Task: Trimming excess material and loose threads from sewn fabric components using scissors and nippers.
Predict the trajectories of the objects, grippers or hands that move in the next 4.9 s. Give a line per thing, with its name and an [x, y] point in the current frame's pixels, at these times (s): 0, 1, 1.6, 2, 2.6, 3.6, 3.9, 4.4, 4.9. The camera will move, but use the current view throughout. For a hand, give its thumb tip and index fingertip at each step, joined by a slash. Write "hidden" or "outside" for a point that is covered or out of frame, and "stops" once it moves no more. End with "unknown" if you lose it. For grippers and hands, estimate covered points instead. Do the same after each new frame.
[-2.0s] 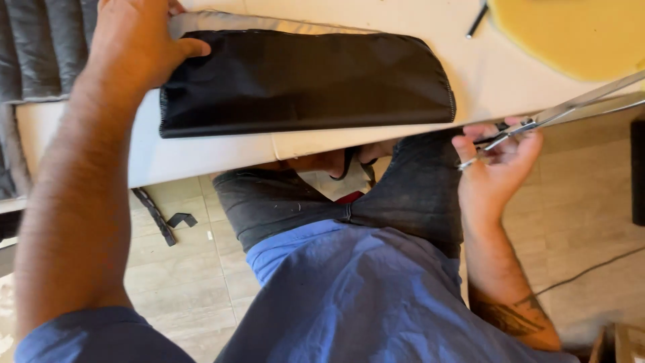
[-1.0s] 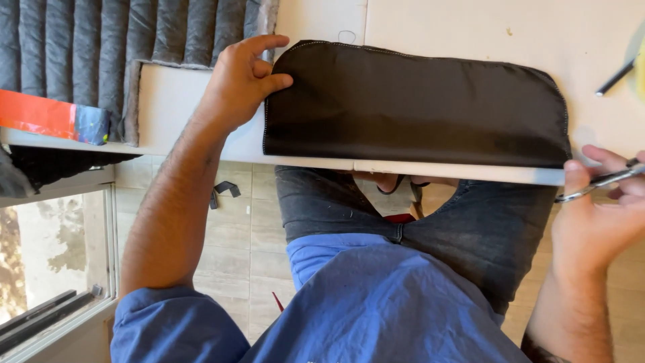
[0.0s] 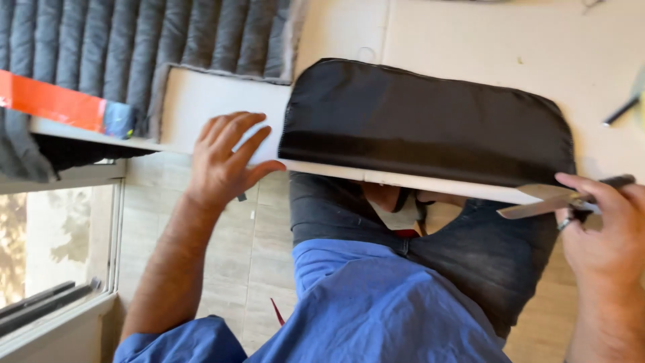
black fabric piece with silver lining: [427, 124] [427, 157] [424, 128] [427, 128] [475, 27] [445, 126] [437, 127] stops
large black-handled scissors: [569, 201] outside [636, 65] [635, 65] outside [579, 218] [587, 209] [588, 208] [579, 211]
left hand: [291, 167]/[272, 132] [268, 71]/[285, 48] [303, 63]/[315, 54] [315, 65]/[319, 48] outside [295, 144]/[301, 144] [285, 139]/[290, 147] [292, 136]/[299, 131] [354, 133]/[346, 86]
right hand: [569, 208]/[567, 171] outside [603, 114]/[638, 73] [603, 113]/[632, 72] outside [574, 208]/[584, 201] [578, 194]/[598, 199] [588, 191]/[600, 196] [591, 212]/[592, 199]

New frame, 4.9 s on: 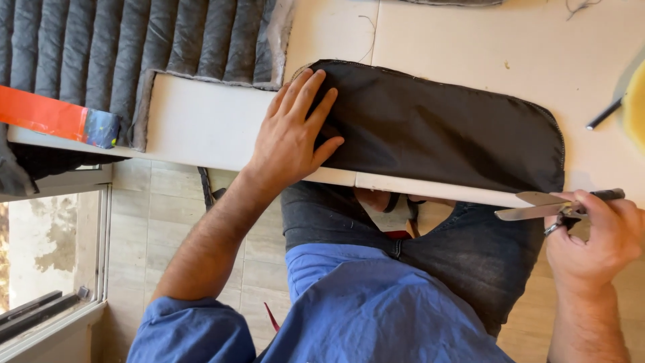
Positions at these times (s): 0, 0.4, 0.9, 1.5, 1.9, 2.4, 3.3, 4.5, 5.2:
black fabric piece with silver lining: [425, 129] [420, 131] [424, 136] [416, 134] [422, 137] [431, 133] [420, 142] [421, 130] [417, 125]
large black-handled scissors: [564, 208] [552, 217] [550, 229] [542, 230] [535, 227] [538, 231] [534, 239] [530, 229] [523, 223]
left hand: [344, 137]/[334, 90] [309, 82]/[304, 69] [318, 83]/[310, 68] [313, 82]/[310, 62] [314, 80]/[313, 56] [404, 148]/[413, 96] [391, 146]/[391, 137] [313, 81]/[312, 53] [311, 74]/[305, 56]
right hand: [575, 208]/[576, 196] [573, 215]/[568, 201] [565, 201]/[552, 208] [559, 212]/[559, 210] [558, 207]/[564, 207] [557, 211]/[560, 208] [539, 215]/[559, 221] [535, 209]/[548, 217] [544, 208]/[545, 206]

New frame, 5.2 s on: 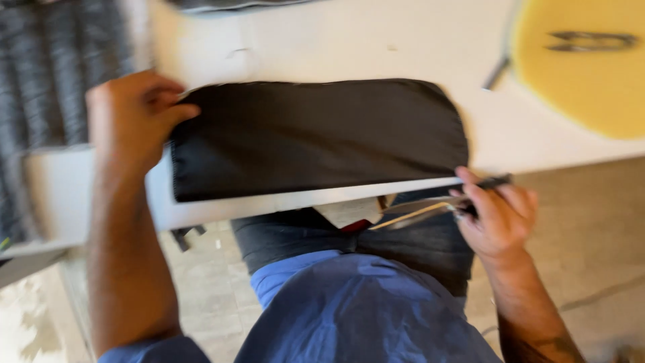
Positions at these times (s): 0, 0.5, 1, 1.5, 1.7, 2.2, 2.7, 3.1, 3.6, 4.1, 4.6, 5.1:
black fabric piece with silver lining: [319, 136] [326, 136] [325, 135] [323, 134] [321, 132] [329, 133] [324, 135] [326, 134] [333, 142] [358, 127] [376, 117] [365, 125]
large black-handled scissors: [448, 204] [448, 206] [458, 215] [396, 221] [389, 220] [399, 219] [398, 217] [390, 217] [398, 215] [404, 209] [407, 204] [407, 204]
left hand: [196, 111]/[182, 95] [185, 104]/[185, 87] [189, 112]/[179, 92] [191, 110]/[182, 94] [189, 109]/[180, 90] [370, 182]/[378, 129] [250, 170]/[227, 118] [232, 154]/[220, 124] [421, 109]/[448, 82] [422, 104]/[444, 75] [452, 89]/[448, 99] [423, 85]/[431, 98]
right hand: [463, 185]/[463, 182] [475, 182]/[472, 185] [453, 199]/[478, 199] [420, 200]/[406, 204] [414, 202]/[405, 202] [418, 204]/[411, 204] [420, 198]/[409, 200] [417, 197]/[407, 197] [417, 201]/[413, 195] [420, 200]/[417, 189] stops

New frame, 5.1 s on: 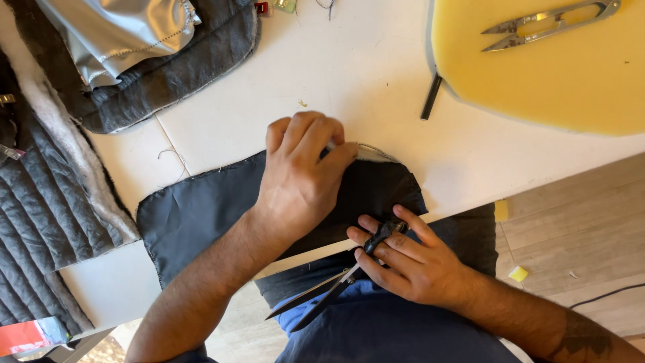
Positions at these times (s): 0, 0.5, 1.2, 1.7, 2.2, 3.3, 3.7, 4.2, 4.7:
large black-handled scissors: [349, 273] [348, 276] [348, 289] [346, 285] [343, 284] [357, 264] [358, 261] [357, 262] [356, 276]
left hand: [334, 142]/[345, 156] [345, 149]/[358, 165] [347, 164]/[356, 140] [336, 147]/[347, 130] [335, 145]/[345, 130] [341, 145]/[347, 125] [345, 150]/[346, 124] [282, 160]/[281, 148] [295, 162]/[287, 144]
right hand: [368, 261]/[358, 254] [365, 264]/[359, 254] [364, 274]/[360, 267] [363, 271]/[358, 263] [363, 269]/[355, 263] [386, 244]/[374, 241] [376, 245]/[378, 246] [381, 246]/[375, 244] [375, 271]/[372, 257]

